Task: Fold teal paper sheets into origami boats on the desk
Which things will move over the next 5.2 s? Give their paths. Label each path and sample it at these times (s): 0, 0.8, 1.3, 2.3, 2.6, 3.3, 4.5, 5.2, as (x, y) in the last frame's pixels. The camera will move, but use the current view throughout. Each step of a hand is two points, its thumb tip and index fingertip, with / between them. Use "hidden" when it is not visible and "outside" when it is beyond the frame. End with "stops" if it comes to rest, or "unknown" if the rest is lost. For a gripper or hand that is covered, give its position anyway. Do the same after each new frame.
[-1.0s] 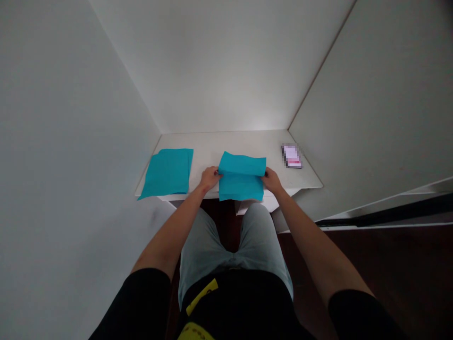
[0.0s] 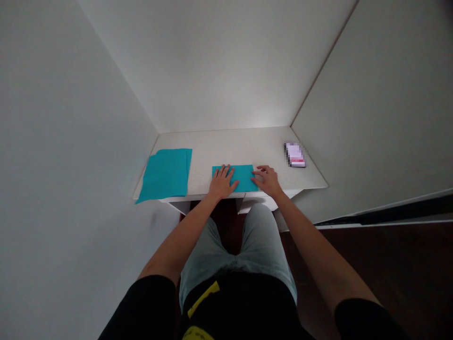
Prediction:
teal paper sheet: (237, 178) (234, 178) (234, 180) (232, 174) (235, 177) (231, 178) (233, 179) (227, 176)
left hand: (238, 181)/(235, 168) (227, 180)/(219, 165) (243, 193)/(245, 183) (232, 182)/(232, 169) (237, 184)/(235, 175) (240, 183)/(237, 170) (234, 179)/(236, 171) (219, 173)/(210, 164)
right hand: (253, 178)/(252, 173) (243, 177)/(247, 164) (251, 171)/(252, 160) (246, 173)/(252, 164) (244, 177)/(251, 165) (245, 189)/(240, 183) (254, 191)/(250, 186) (242, 178)/(237, 176)

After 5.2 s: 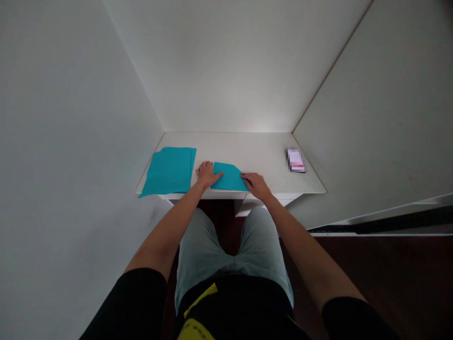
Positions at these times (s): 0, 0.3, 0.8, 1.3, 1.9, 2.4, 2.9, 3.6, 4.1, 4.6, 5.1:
teal paper sheet: (229, 177) (231, 177) (231, 177) (226, 179) (228, 180) (233, 179) (234, 181) stops
left hand: (221, 173)/(213, 165) (226, 172)/(222, 165) (242, 191)/(237, 177) (244, 195)/(236, 178) (225, 194)/(222, 179) (224, 190)/(222, 183) (220, 180)/(223, 172) (227, 197)/(228, 180) (217, 184)/(215, 185) (217, 180)/(212, 172) (217, 192)/(220, 188)
right hand: (244, 180)/(239, 177) (244, 180)/(239, 177) (244, 180)/(239, 177) (230, 178)/(228, 169) (228, 178)/(228, 167) (246, 191)/(243, 180) (251, 179)/(246, 170) (245, 195)/(245, 178) (252, 185)/(252, 186) (251, 178)/(252, 171) (251, 178)/(248, 174)

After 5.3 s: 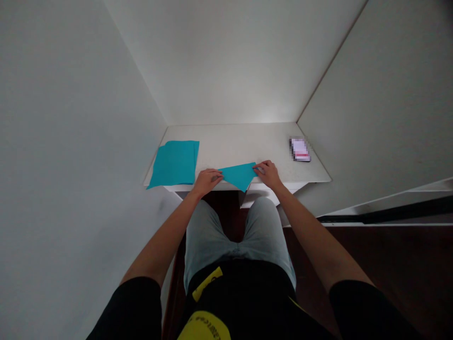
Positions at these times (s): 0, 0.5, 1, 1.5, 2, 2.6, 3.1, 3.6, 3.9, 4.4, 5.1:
left hand: (222, 178)/(224, 178) (222, 172)/(222, 172) (227, 174)/(222, 167) (226, 175)/(223, 165) (220, 169)/(220, 169) (223, 178)/(220, 168) (222, 176)/(223, 172) (223, 188)/(226, 174) (222, 186)/(226, 175) (225, 183)/(227, 174) (223, 173)/(222, 172)
right hand: (255, 168)/(253, 167) (253, 172)/(251, 169) (250, 185)/(247, 173) (250, 175)/(250, 175) (252, 171)/(251, 167) (253, 172)/(253, 164) (254, 174)/(252, 166) (256, 171)/(254, 176) (221, 188)/(222, 173) (252, 191)/(253, 174) (255, 172)/(257, 173)

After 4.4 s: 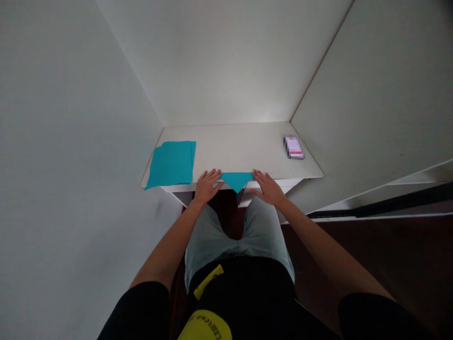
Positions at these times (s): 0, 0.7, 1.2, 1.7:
teal paper sheet: (237, 180) (236, 168) stops
left hand: (222, 182)/(224, 173) (221, 172)/(219, 172) (223, 182)/(227, 175) (223, 184)/(227, 182)
right hand: (249, 189)/(250, 173) (252, 171)/(253, 171) (254, 173)/(249, 171) (246, 180)/(246, 171)

